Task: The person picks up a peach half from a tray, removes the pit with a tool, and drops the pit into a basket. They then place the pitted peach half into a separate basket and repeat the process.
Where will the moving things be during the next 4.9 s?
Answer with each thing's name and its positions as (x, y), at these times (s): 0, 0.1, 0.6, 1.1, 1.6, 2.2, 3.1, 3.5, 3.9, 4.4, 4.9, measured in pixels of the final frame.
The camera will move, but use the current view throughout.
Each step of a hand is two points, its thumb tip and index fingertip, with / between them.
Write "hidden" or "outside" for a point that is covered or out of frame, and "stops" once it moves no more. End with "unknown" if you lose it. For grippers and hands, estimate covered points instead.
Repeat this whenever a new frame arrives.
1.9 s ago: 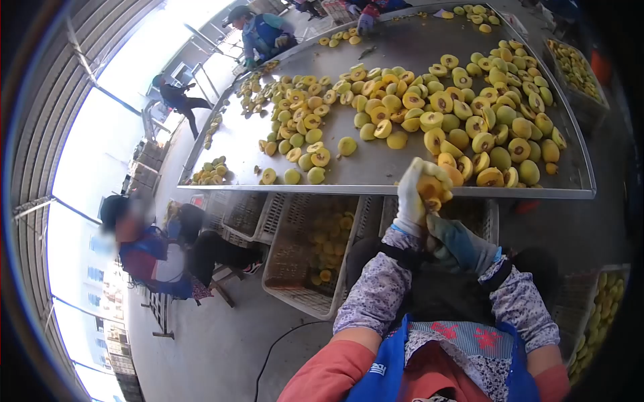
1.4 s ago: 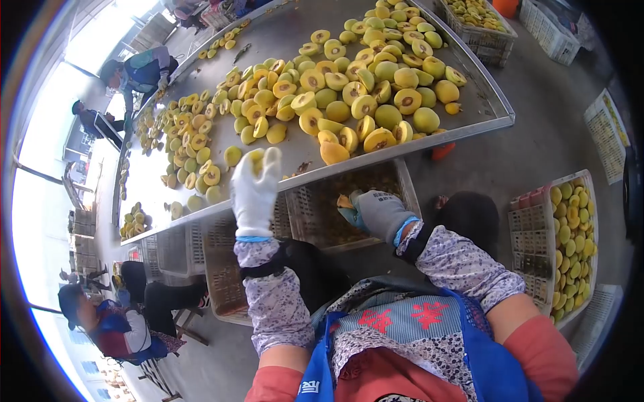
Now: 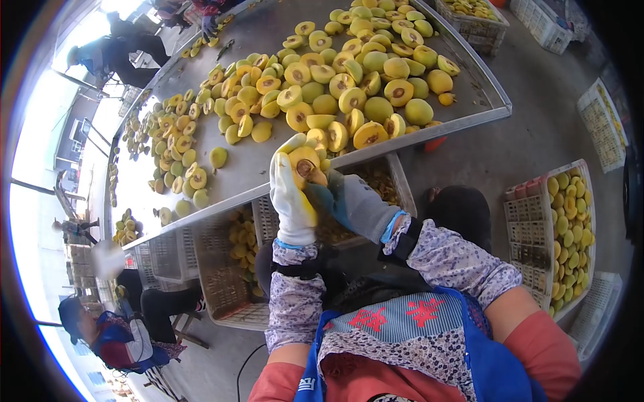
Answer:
pitting tool with wooden handle: (316, 176) (318, 180) (317, 190) (319, 191) (327, 204) (327, 194) (311, 163) (306, 169) (311, 170) (317, 174) (323, 174)
orange-yellow peach half: (304, 166) (307, 170) (303, 181) (307, 175) (250, 192) hidden hidden hidden hidden hidden hidden
large yellow peach half: (299, 117) (299, 117) (299, 117) (299, 117) (299, 117) (296, 112) (290, 157) (287, 159) (293, 164) (301, 162) (306, 164)
left hand: (275, 155)/(298, 139) (282, 155)/(301, 142) (290, 151)/(313, 148) (284, 156)/(310, 161) (219, 175)/(239, 169) (308, 111)/(289, 106) (291, 150)/(284, 139) (286, 153)/(281, 137) (289, 156)/(288, 141) (288, 155)/(293, 144) (292, 159)/(298, 146)
right hand: (312, 188)/(320, 186) (314, 193)/(323, 188) (306, 199)/(310, 211) (325, 212)/(328, 206) (324, 225)/(324, 216) (325, 207)/(339, 201) (309, 175)/(312, 171) (302, 183)/(306, 182) (305, 184)/(314, 180) (306, 188)/(301, 189) (312, 191)/(311, 190)

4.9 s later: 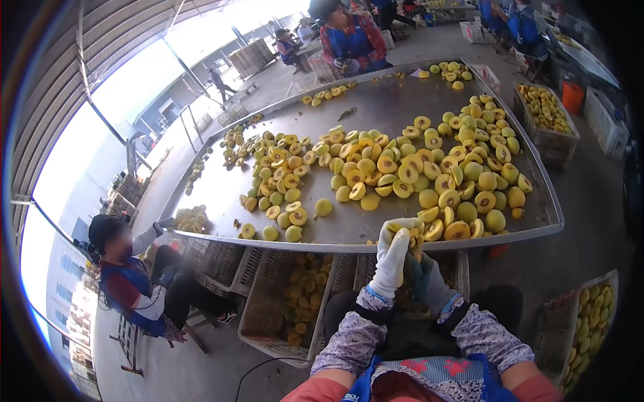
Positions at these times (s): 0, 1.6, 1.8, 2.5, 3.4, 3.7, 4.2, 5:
pitting tool with wooden handle: (416, 251) (416, 253) (414, 255) (408, 257) hidden hidden (406, 264) (409, 267)
large yellow peach half: (413, 239) (416, 242) (410, 245) (404, 242) (408, 258) (407, 258) (412, 254) (412, 253)
left hand: (406, 233)/(412, 225) (407, 226)/(420, 223) (413, 235)/(416, 226) (396, 225)/(405, 228) (406, 236)/(415, 258) (403, 234)/(415, 255) (402, 232)/(417, 246) (402, 226)/(418, 247)
right hand: (404, 261)/(400, 261) (408, 257)/(399, 264) (406, 261)/(411, 260) (401, 269)/(398, 272) (422, 260)/(426, 283) (427, 260)/(424, 283) (411, 269)/(409, 289) (403, 271)/(400, 291)

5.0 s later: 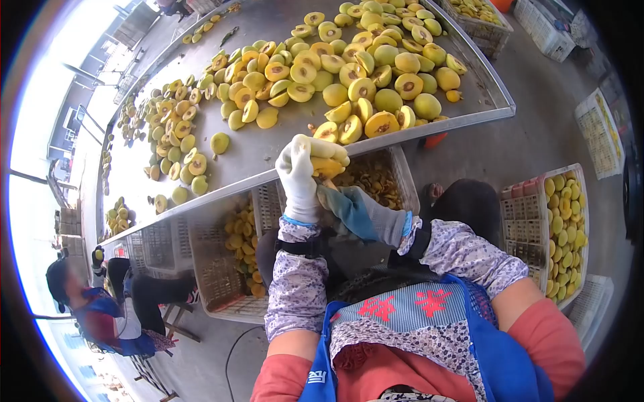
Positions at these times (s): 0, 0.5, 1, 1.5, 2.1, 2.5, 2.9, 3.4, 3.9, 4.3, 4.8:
pitting tool with wooden handle: (328, 184) (323, 191) (344, 164) (356, 142) (331, 166) (333, 167) (330, 170) (328, 169) (346, 181) (334, 174) (327, 174)
large yellow peach half: (325, 166) (301, 164) hidden hidden hidden hidden hidden hidden hidden hidden hidden
yellow peach half with pit: (326, 134) (326, 134) (326, 134) (330, 131) (321, 152) (319, 153) (319, 156) (315, 162) hidden hidden hidden
smooth yellow peach half: (267, 118) (267, 118) (267, 118) (267, 118) (267, 118) (267, 118) (267, 118) (267, 118) (267, 118) (269, 117) (277, 130)
left hand: (300, 135)/(331, 156) (269, 141)/(287, 140) (231, 150)/(215, 153) (339, 128)/(327, 117) (321, 138)/(313, 124) (291, 130)/(307, 126) (290, 132)/(309, 129) (296, 127)/(317, 134) (216, 171)/(222, 167) (282, 121)/(264, 104) (289, 132)/(270, 118)
right hand: (323, 192)/(327, 217) (318, 212)/(317, 203) (336, 176)/(344, 172) (350, 153)/(351, 154) (325, 175)/(327, 174) (327, 171)/(324, 177) (323, 176)/(319, 193) (333, 181)/(343, 209) (350, 195)/(354, 189) (335, 181)/(343, 173) (328, 184)/(337, 172)

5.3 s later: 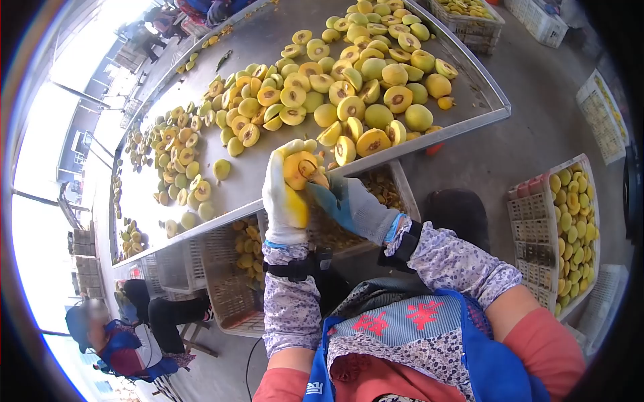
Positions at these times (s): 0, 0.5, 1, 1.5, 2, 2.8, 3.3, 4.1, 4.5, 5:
pitting tool with wooden handle: (317, 178) (317, 188) (313, 192) (320, 211) (321, 195) (307, 177) (313, 177) (315, 180) (317, 189) (304, 198)
smooth yellow peach half: (300, 170) (303, 178) (309, 179) (269, 196) hidden hidden hidden hidden hidden hidden
yellow-green peach half with pit: (249, 135) (249, 135) (249, 135) (249, 135) (241, 130) (292, 167) (291, 167) (296, 172) (301, 179) (305, 180)
left hand: (297, 157)/(299, 144) (285, 164)/(296, 155) (286, 163)/(308, 160) (246, 181)/(261, 175) (252, 130)/(242, 123) (270, 143)/(300, 143) (268, 155)/(289, 143) (303, 162)/(294, 152) (270, 154)/(304, 154) (291, 155)/(313, 158)
right hand: (311, 188)/(318, 194) (310, 197)/(308, 205) (311, 194)/(322, 229) (314, 213)/(331, 239) (315, 203)/(326, 221) (301, 186)/(301, 187) (307, 188)/(311, 190) (308, 190)/(307, 198) (311, 199)/(304, 200) (306, 202)/(309, 228)

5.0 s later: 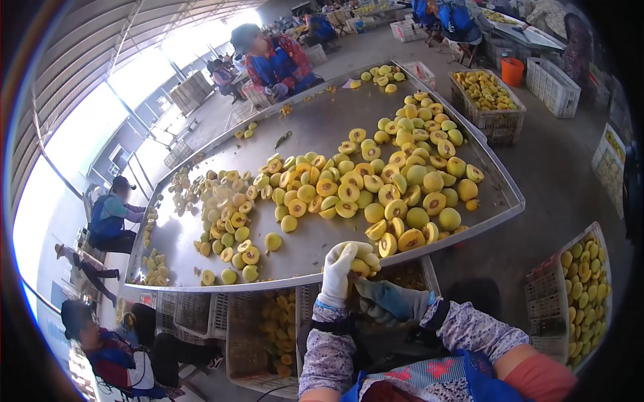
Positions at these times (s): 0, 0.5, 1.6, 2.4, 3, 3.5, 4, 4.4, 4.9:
pitting tool with wooden handle: (355, 278) (355, 279) (366, 291) (347, 273) (363, 267) (362, 273) (359, 276) (358, 282) (357, 285)
greenish peach half: (273, 241) (273, 241) (272, 238) (327, 251) (343, 261) (348, 264) (349, 266) (355, 269) (357, 275)
left hand: (351, 245)/(366, 249) (349, 242)/(367, 245) (284, 239)/(269, 227) (306, 236)/(328, 229) (352, 256)/(344, 242) (359, 257)/(352, 249) (326, 250)/(347, 246) (338, 247)/(358, 250) (345, 249)/(360, 262)
right hand: (357, 282)/(355, 302) (357, 285)/(368, 310) (371, 297)/(384, 296) (356, 271)/(357, 297) (357, 272)/(355, 287) (354, 280)/(353, 285) (353, 282)/(352, 293) (351, 283)/(354, 305) (357, 288)/(368, 313)

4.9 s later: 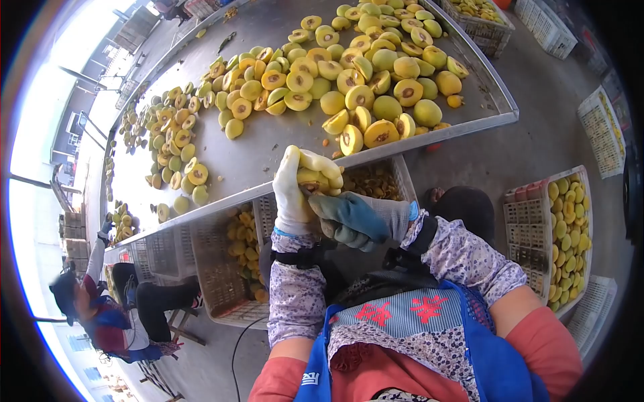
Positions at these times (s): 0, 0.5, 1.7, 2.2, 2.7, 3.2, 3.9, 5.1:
pitting tool with wooden handle: (312, 195) (319, 196) (310, 167) (318, 172) (319, 184) (317, 205) (330, 187) (329, 165)
yellow-green peach half: (233, 129) (233, 129) (280, 160) (305, 160) (310, 166) (284, 170) hidden hidden
golden peach half: (277, 107) (277, 107) (277, 107) (277, 107) (277, 107) (277, 107) (280, 107) (313, 152)
left hand: (292, 148)/(314, 163) (197, 200)/(200, 196) (254, 137)/(282, 133) (288, 140)/(305, 131) (283, 141)/(318, 148) (257, 149)/(280, 146) (288, 114)/(279, 103) (304, 138)/(309, 127)
right hand: (313, 200)/(332, 233) (321, 202)/(332, 233) (305, 180)/(303, 183) (316, 197)/(305, 173) (308, 187)/(312, 208) (315, 211)/(332, 235) (330, 198)/(339, 193) (325, 177)/(329, 179)

